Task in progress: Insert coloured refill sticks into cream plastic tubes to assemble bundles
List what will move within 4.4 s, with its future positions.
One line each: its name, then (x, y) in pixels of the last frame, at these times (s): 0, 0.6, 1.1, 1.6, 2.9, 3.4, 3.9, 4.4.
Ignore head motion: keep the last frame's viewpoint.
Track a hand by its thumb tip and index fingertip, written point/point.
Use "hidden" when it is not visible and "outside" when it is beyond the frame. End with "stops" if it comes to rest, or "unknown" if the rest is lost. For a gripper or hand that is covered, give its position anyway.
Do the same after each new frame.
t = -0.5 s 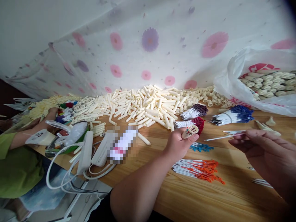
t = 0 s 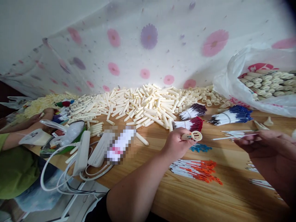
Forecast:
cream slotted pen tube: (192, 137) (195, 147) (200, 152) (204, 148) (189, 134) (193, 139) (196, 140) (198, 140)
pink-tipped refill stick: (237, 137) (272, 179) (251, 168) (226, 155) hidden hidden hidden hidden
purple-tipped refill stick: hidden hidden hidden hidden hidden hidden (289, 172) (206, 153)
left hand: (197, 139)/(189, 143) (210, 150)/(202, 151) (210, 153)/(204, 154) (214, 154)/(208, 146) (199, 138)/(191, 141) (203, 143)/(193, 146) (203, 145)/(194, 147) (211, 154)/(204, 157)
right hand: (259, 134)/(256, 137) outside (272, 183)/(274, 187) (242, 164)/(232, 158) outside (294, 161)/(285, 164) outside (217, 150)/(210, 144)

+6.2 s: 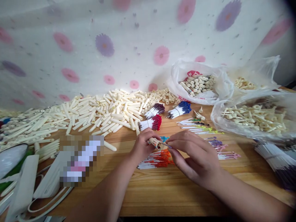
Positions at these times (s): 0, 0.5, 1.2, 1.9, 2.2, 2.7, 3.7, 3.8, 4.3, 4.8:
cream slotted pen tube: (155, 143) (160, 138) (159, 135) (155, 131) (157, 131) (158, 130) (154, 138) (154, 138) (150, 138) (152, 141)
purple-tipped refill stick: (164, 144) (169, 139) (165, 135) hidden hidden hidden hidden hidden hidden hidden
yellow-tipped refill stick: hidden hidden hidden hidden hidden (195, 127) (162, 140) (162, 140) (159, 138) (191, 145)
left hand: (162, 142)/(160, 141) (159, 140)/(162, 136) (157, 137)/(158, 131) (156, 133)/(155, 134) (156, 134)/(155, 135) (156, 134)/(155, 134) (162, 142)/(160, 148) (162, 142)/(160, 147) (161, 140)/(160, 144) (159, 138)/(156, 141)
right hand: (172, 150)/(166, 149) (175, 140)/(173, 141) (170, 136)/(167, 139) (213, 131)/(208, 133) (211, 131)/(208, 133) (208, 130)/(207, 134) (168, 132)/(167, 131) (166, 135)/(164, 132) (164, 136)/(161, 135) (207, 153)/(208, 151)

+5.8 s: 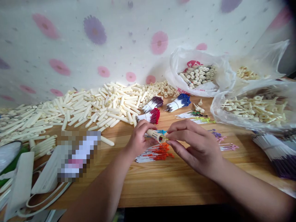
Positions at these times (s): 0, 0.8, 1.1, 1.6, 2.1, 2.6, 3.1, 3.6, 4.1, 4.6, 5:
cream slotted pen tube: (155, 136) (154, 130) (154, 129) (152, 126) (155, 127) (156, 128) (157, 134) (151, 131) (149, 137) (151, 138) (153, 137)
yellow-tipped refill stick: (164, 139) (161, 130) hidden hidden hidden hidden hidden hidden hidden hidden hidden
black-tipped refill stick: hidden hidden hidden hidden hidden (185, 118) (163, 139) (161, 136) (160, 140) (175, 145) (169, 141)
left hand: (160, 142)/(158, 131) (156, 134)/(153, 125) (154, 131)/(152, 127) (152, 128)/(152, 127) (154, 129)/(153, 128) (155, 130)/(155, 128) (165, 141)/(161, 143) (162, 138)/(161, 140) (161, 137)/(161, 138) (159, 133)/(158, 136) (160, 136)/(158, 134)
right hand: (171, 141)/(168, 141) (167, 133)/(165, 135) (178, 120)/(176, 121) (202, 115)/(198, 116) (200, 117)/(197, 118) (198, 117)/(197, 119) (170, 140)/(166, 142) (168, 130)/(166, 129) (172, 138)/(168, 137) (188, 154)/(178, 158) (177, 146)/(167, 144)

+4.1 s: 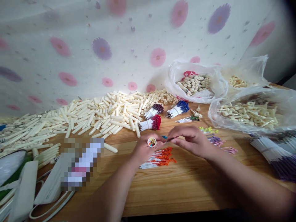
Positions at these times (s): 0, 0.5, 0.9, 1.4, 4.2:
cream slotted pen tube: (152, 142) (154, 143) (156, 143) (161, 139) (156, 131)
black-tipped refill stick: (163, 144) (177, 147) (171, 144) (168, 139) hidden
left hand: (163, 142)/(163, 143) (162, 139)/(161, 141) (162, 141)/(160, 140) (159, 141)/(161, 133) (154, 133)/(156, 134)
right hand: (174, 142)/(170, 141) (189, 154)/(180, 158) (179, 148)/(170, 146) (173, 140)/(171, 141) (199, 123)/(195, 124)

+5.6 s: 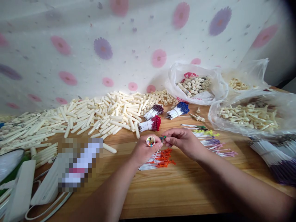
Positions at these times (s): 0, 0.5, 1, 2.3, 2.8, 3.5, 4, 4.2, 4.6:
cream slotted pen tube: (151, 142) (154, 145) (154, 144) (161, 138) (160, 135) (150, 127) (153, 129) stops
green-tipped refill stick: (159, 149) (192, 131) (182, 153) (168, 138) (166, 135) hidden hidden hidden hidden
left hand: (162, 144)/(160, 147) (161, 140)/(157, 144) (163, 139)/(160, 144) (160, 141)/(159, 134) (159, 139)/(155, 131) (148, 130)/(147, 127) (150, 132)/(150, 129) stops
right hand: (166, 139)/(162, 137) (210, 125)/(212, 124) (192, 163)/(183, 166) (174, 140)/(171, 140) (172, 137)/(169, 139) (185, 105)/(183, 106) (179, 108)/(180, 108) (179, 109)/(179, 109) (183, 109)/(176, 110)

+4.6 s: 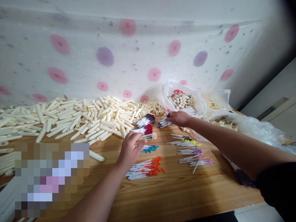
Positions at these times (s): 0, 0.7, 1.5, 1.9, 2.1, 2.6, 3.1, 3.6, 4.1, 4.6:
cream slotted pen tube: (148, 137) (144, 134) (142, 140) (142, 142) (141, 143) (146, 148) (150, 149) (151, 144) (151, 142) (148, 141)
blue-tipped refill stick: hidden (170, 124) (154, 143) (157, 145) (157, 146) (178, 155) (168, 151) (161, 146) (159, 142) (157, 141)
left hand: (145, 140)/(145, 137) (144, 136)/(143, 136) (154, 146)/(153, 148) (155, 147)/(155, 149) (154, 146)/(154, 147) (153, 145)/(152, 145) (155, 146)/(154, 143) (151, 149)/(151, 137) (152, 146)/(148, 137) (149, 143)/(146, 138)
right hand: (172, 120)/(167, 121) (182, 125)/(169, 118) (161, 145)/(159, 138) (160, 144)/(158, 143) (163, 142)/(162, 142) (186, 166)/(180, 165) (174, 158)/(169, 159) (166, 149)/(163, 147) (164, 146)/(160, 146) (164, 142)/(161, 143)

